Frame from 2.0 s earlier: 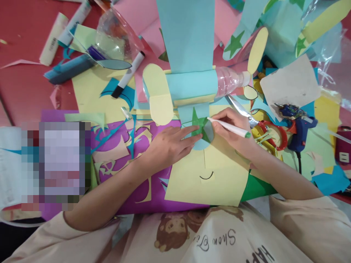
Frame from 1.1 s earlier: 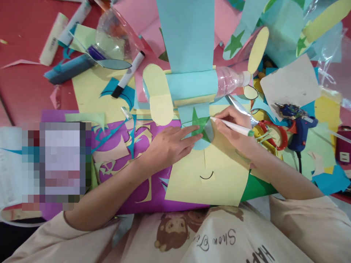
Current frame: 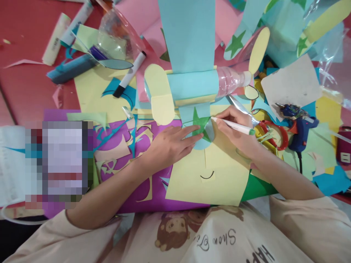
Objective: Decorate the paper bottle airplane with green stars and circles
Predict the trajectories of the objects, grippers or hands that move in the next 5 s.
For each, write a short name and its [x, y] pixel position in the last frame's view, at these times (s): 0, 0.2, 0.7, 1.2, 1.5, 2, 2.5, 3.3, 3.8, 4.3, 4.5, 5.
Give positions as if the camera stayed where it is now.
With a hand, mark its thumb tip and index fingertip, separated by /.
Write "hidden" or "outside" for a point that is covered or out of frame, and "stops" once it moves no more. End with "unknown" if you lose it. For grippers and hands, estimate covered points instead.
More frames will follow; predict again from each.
white marker with green tip: [233, 126] [240, 123] [242, 124] [233, 127] [225, 130] [217, 135] [216, 135] [217, 135] [220, 134] stops
bottle airplane with blue paper wings: [196, 85] [196, 85] [197, 92] stops
left hand: [192, 141]/[200, 137] [192, 142]/[200, 137] [198, 154]/[206, 142] [184, 138]/[194, 133] [190, 145]/[198, 136] stops
right hand: [216, 121]/[220, 125] [222, 117]/[225, 122] [225, 115]/[223, 120] [216, 124]/[216, 126] [211, 129]/[206, 128] [205, 138]/[203, 135] [205, 137]/[202, 135] [205, 137]/[202, 134] [207, 136]/[206, 136] stops

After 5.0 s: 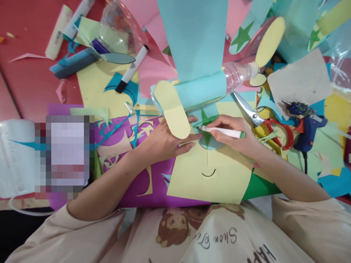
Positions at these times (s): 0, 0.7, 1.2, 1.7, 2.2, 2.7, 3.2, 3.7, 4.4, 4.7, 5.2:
white marker with green tip: [223, 131] [222, 132] [223, 131] [226, 130] [229, 130] [224, 130] [223, 130] [230, 130] [229, 128] [223, 129] [225, 129]
right hand: [210, 134]/[209, 133] [211, 133]/[209, 133] [210, 133]/[210, 134] [214, 129]/[216, 133] [218, 129]/[219, 133] [211, 131]/[211, 132] [210, 133]/[209, 132] [218, 129]/[220, 134] [216, 126]/[217, 130] [211, 131]/[208, 130] [213, 130]/[214, 132]

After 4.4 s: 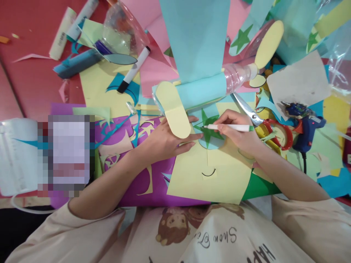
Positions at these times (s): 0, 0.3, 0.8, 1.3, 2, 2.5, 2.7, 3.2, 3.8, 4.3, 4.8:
right hand: [216, 126]/[217, 130] [211, 131]/[208, 130] [213, 129]/[214, 132] [216, 128]/[216, 131] [214, 126]/[216, 130] [211, 130]/[210, 131] [214, 129]/[217, 133] [211, 129]/[210, 130] [218, 126]/[220, 130] [214, 127]/[214, 131] [217, 122]/[217, 127]

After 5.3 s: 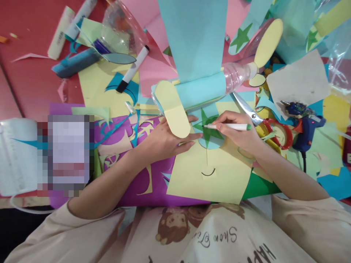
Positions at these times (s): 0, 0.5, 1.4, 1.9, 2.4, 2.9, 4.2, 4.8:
white marker with green tip: [228, 126] [223, 128] [224, 128] [224, 126] [229, 124] [225, 126] [242, 119] [255, 113]
bottle airplane with blue paper wings: [202, 89] [203, 88] [203, 89] [202, 89] [203, 89] [202, 89] [203, 90] [199, 77]
left hand: [190, 139]/[201, 135] [191, 139]/[199, 135] [191, 139]/[200, 135] [191, 139]/[201, 136] [191, 139]/[201, 135] [191, 139]/[201, 134] [192, 139]/[200, 135] [178, 119]/[182, 109]
right hand: [215, 126]/[217, 131] [210, 128]/[208, 129] [212, 128]/[211, 130] [212, 127]/[211, 128] [216, 123]/[217, 128] [213, 126]/[213, 129] [231, 114]/[227, 119] [248, 112]/[237, 101]

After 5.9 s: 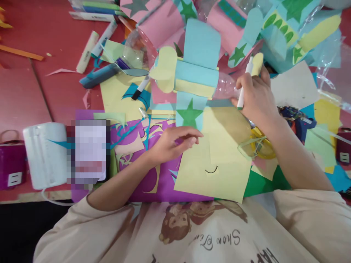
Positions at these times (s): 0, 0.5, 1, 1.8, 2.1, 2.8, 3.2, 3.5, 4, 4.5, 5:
white marker with green tip: [246, 82] [218, 138] [222, 131] [228, 122] [236, 118] [239, 118] [236, 119] [232, 121] [213, 132] [210, 131] [217, 129]
bottle airplane with blue paper wings: [197, 79] [196, 86] [207, 89] [199, 94] [198, 94] [199, 97] [199, 96] [200, 98] stops
left hand: [195, 138]/[202, 138] [195, 132]/[192, 109] [175, 114]/[179, 96] [194, 128]/[196, 112] [195, 129]/[198, 112] [196, 136]/[196, 113] [198, 136]/[198, 114] [198, 137]/[198, 114] stops
right hand: [232, 98]/[234, 91] [199, 154]/[206, 144] unknown

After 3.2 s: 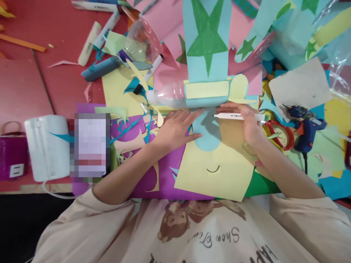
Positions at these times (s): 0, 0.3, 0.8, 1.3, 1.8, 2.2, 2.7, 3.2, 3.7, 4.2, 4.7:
white marker with green tip: [241, 117] [237, 120] [216, 130] [213, 129] [220, 128] [228, 127] [240, 126] [250, 123] [245, 123] [242, 124] [235, 134]
right hand: [241, 106]/[223, 108] [225, 116]/[219, 119] [200, 131]/[202, 131] [198, 130]/[201, 133] [205, 129]/[209, 131] [212, 127]/[216, 130] [223, 126]/[226, 129] [233, 120]/[229, 124] [223, 123]/[226, 125] [222, 123]/[224, 126] [215, 133]/[219, 137]

